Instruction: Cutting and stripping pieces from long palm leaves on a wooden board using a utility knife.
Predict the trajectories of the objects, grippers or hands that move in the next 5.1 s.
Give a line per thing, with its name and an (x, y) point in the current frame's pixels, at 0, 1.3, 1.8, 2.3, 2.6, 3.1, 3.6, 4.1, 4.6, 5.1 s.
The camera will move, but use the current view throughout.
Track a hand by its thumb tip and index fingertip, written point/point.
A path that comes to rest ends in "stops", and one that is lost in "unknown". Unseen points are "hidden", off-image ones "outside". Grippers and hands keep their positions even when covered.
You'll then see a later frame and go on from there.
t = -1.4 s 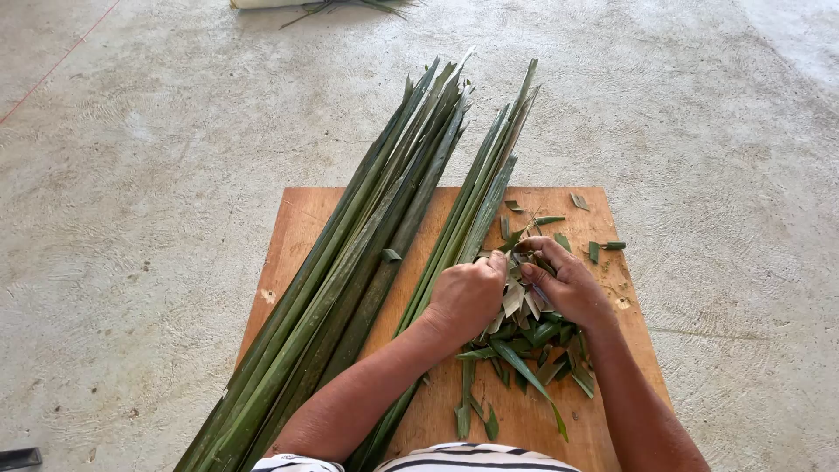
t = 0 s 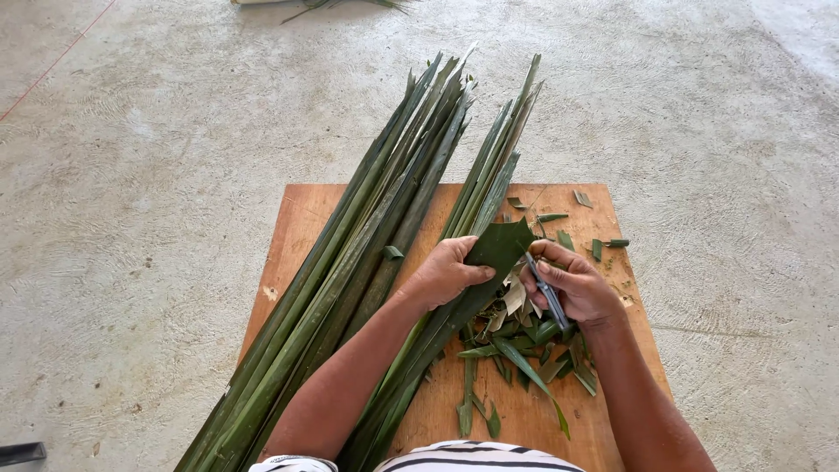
grey utility knife: (548, 294) (566, 265) (530, 304) (533, 304) (534, 308) (534, 301) (548, 271) (550, 292) (582, 277) (582, 266)
long green palm leaf: (433, 341) (435, 351) (395, 407) (394, 408) (395, 411) (394, 409) (392, 411) (430, 350) (421, 361) (386, 414)
left hand: (494, 272)/(496, 260) (498, 289)/(502, 275) (491, 269)/(481, 256) (482, 268)/(483, 268) (489, 267)/(486, 260) (483, 264)/(485, 263) (491, 279)/(491, 277) (496, 282)/(502, 282) (484, 286)/(477, 282) (467, 299)/(469, 296)
right hand: (544, 265)/(528, 250) (556, 248)/(557, 223) (521, 268)/(502, 256) (512, 278)/(504, 259) (517, 274)/(502, 255) (516, 274)/(513, 252) (539, 252)/(538, 235) (546, 262)/(513, 252) (584, 245)/(549, 226) (590, 228)/(562, 215)

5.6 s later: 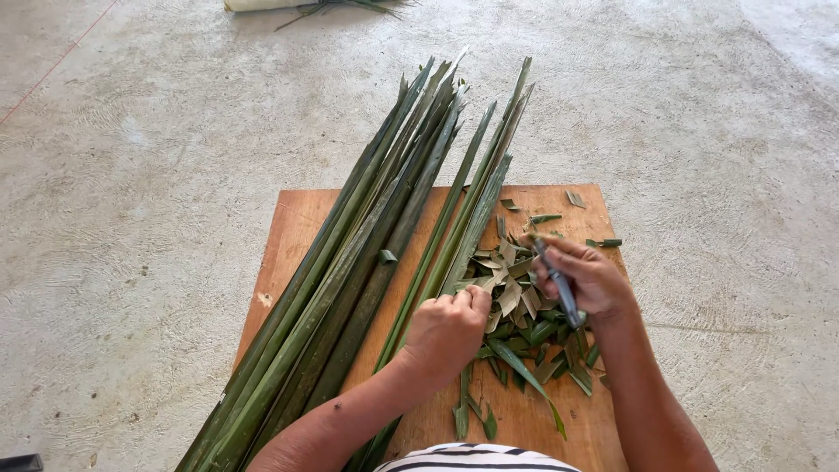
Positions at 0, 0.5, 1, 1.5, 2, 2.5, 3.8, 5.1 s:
grey utility knife: (560, 285) (548, 303) (580, 274) (577, 267) (590, 262) (557, 283) (530, 301) (563, 265)
long green palm leaf: (383, 435) (429, 362) (421, 359) (410, 363) (405, 367) (411, 364) (393, 414) (396, 405)
left hand: (472, 311)/(471, 290) (481, 296)/(486, 298) (471, 295)/(480, 295) (470, 289)/(475, 291) (469, 288)/(476, 302) (483, 282)/(484, 293) (481, 268)/(480, 253) (476, 285)/(482, 275)
right hand: (554, 253)/(528, 240) (540, 280)/(506, 263) (584, 245)/(553, 226) (586, 241)/(556, 220) (599, 243)/(574, 222) (554, 261)/(530, 243) (519, 262)/(505, 253) (555, 242)/(553, 231)

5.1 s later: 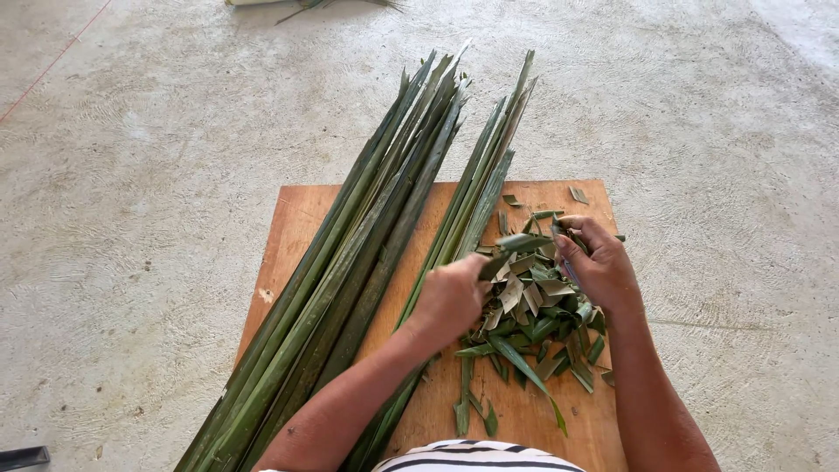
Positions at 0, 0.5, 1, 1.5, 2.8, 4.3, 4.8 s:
grey utility knife: (565, 262) (551, 289) (544, 292) (544, 286) (555, 289) (573, 277) (550, 297)
long green palm leaf: (396, 399) (432, 336) (429, 342) (430, 351) (378, 437) (420, 361) (390, 412)
left hand: (478, 281)/(483, 271) (490, 267)/(488, 256) (485, 273)/(484, 262) (492, 281)/(488, 267) (495, 299)/(496, 285) (486, 304)/(483, 294) (482, 295)/(485, 284)
right hand: (557, 239)/(556, 228) (549, 262)/(527, 246) (530, 275)/(520, 257) (529, 268)/(525, 253) (542, 254)/(518, 242) (572, 243)/(544, 232) (535, 259)/(513, 245)

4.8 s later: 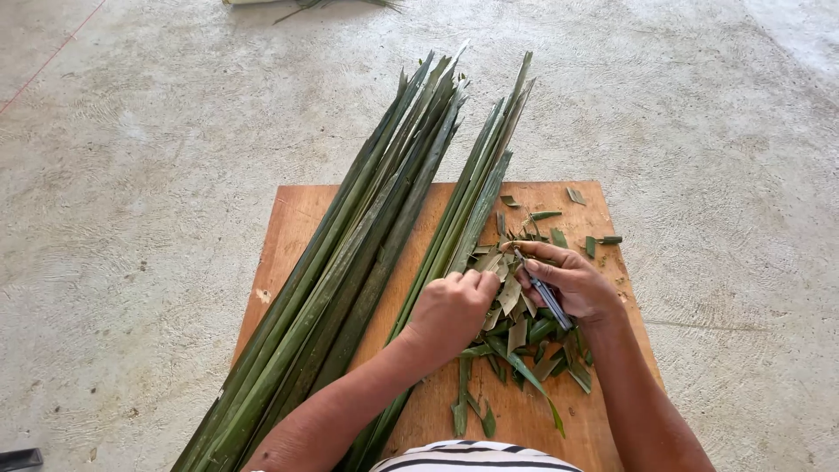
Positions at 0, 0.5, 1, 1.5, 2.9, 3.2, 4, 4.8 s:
grey utility knife: (548, 298) (545, 302) (596, 261) (538, 303) (541, 283) (567, 279) (540, 306) (536, 290)
long green palm leaf: (388, 414) (383, 428) (403, 378) (426, 343) (430, 359) (417, 364) (392, 411) (383, 430)
left hand: (480, 296)/(484, 285) (487, 298)/(486, 288) (481, 295)/(482, 288) (492, 272)/(487, 255) (493, 297)/(490, 273) (487, 286)/(478, 273) (484, 279)/(484, 255) (488, 285)/(488, 263)
right hand: (533, 260)/(512, 246) (526, 264)/(507, 256) (605, 221)/(581, 211) (533, 277)/(512, 260) (528, 262)/(526, 234) (555, 251)/(545, 226) (517, 276)/(508, 263) (523, 274)/(517, 249)

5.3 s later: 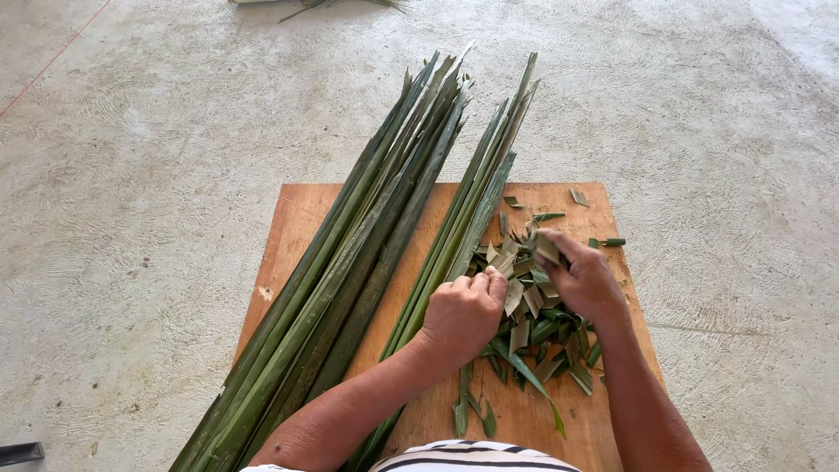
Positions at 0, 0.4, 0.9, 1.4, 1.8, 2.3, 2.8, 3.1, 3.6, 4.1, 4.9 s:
grey utility knife: (552, 292) (565, 293) (580, 268) (549, 294) (566, 283) (551, 303) (564, 290) (566, 280) (557, 294) (545, 294) (550, 297)
long green palm leaf: (380, 433) (402, 391) (394, 402) (386, 422) (388, 421) (432, 359) (427, 349) (428, 352) (434, 359) (400, 387) (407, 356)
left hand: (490, 292)/(491, 270) (487, 284)/(483, 274) (477, 293)/(473, 287) (477, 294)/(477, 273) (476, 298)/(481, 281) (495, 296)/(499, 299) (483, 284)/(490, 285) (477, 292)/(484, 294) (488, 290)/(495, 296) (469, 278)/(467, 273) (474, 262)/(468, 257)
right hand: (543, 262)/(538, 239) (555, 264)/(530, 240) (587, 229)/(555, 219) (536, 259)/(514, 245) (561, 254)/(535, 235) (544, 279)/(514, 259) (560, 264)/(531, 246) (568, 254)/(552, 239) (555, 271)/(526, 253) (537, 261)/(514, 240) (543, 275)/(514, 250)

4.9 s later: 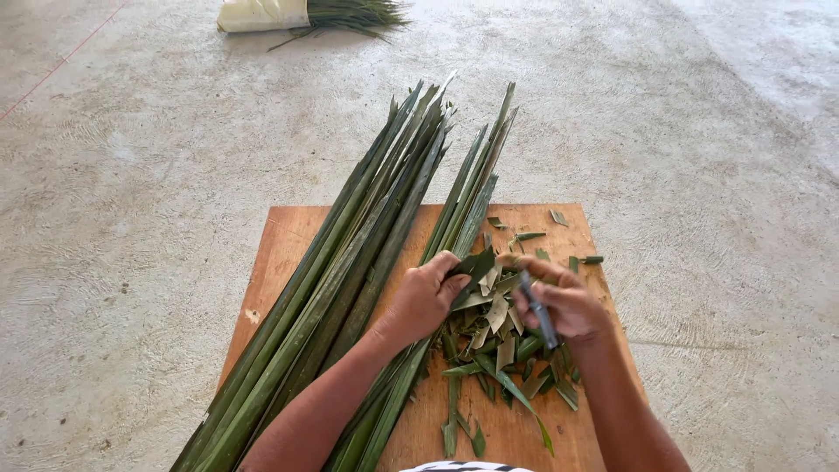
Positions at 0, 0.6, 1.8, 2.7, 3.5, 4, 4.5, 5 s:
grey utility knife: (539, 311) (516, 323) (514, 322) (516, 320) (516, 317) (516, 316) (520, 331) (519, 333)
long green palm leaf: (399, 370) (415, 359) (416, 358) (421, 359) (425, 368) (387, 422) (385, 426) (383, 430)
left hand: (465, 276)/(460, 271) (466, 305)/(459, 292) (469, 295)/(466, 281) (472, 302)/(468, 287) (485, 316)/(483, 299) (473, 286)/(473, 274) (472, 290)/(477, 279) (469, 292)/(475, 275)
right hand: (532, 289)/(504, 264) (507, 297)/(491, 280) (504, 297)/(482, 280) (499, 297)/(491, 277) (534, 267)/(532, 247) (513, 279)/(497, 269) (497, 294)/(487, 290) (493, 293)/(482, 281)

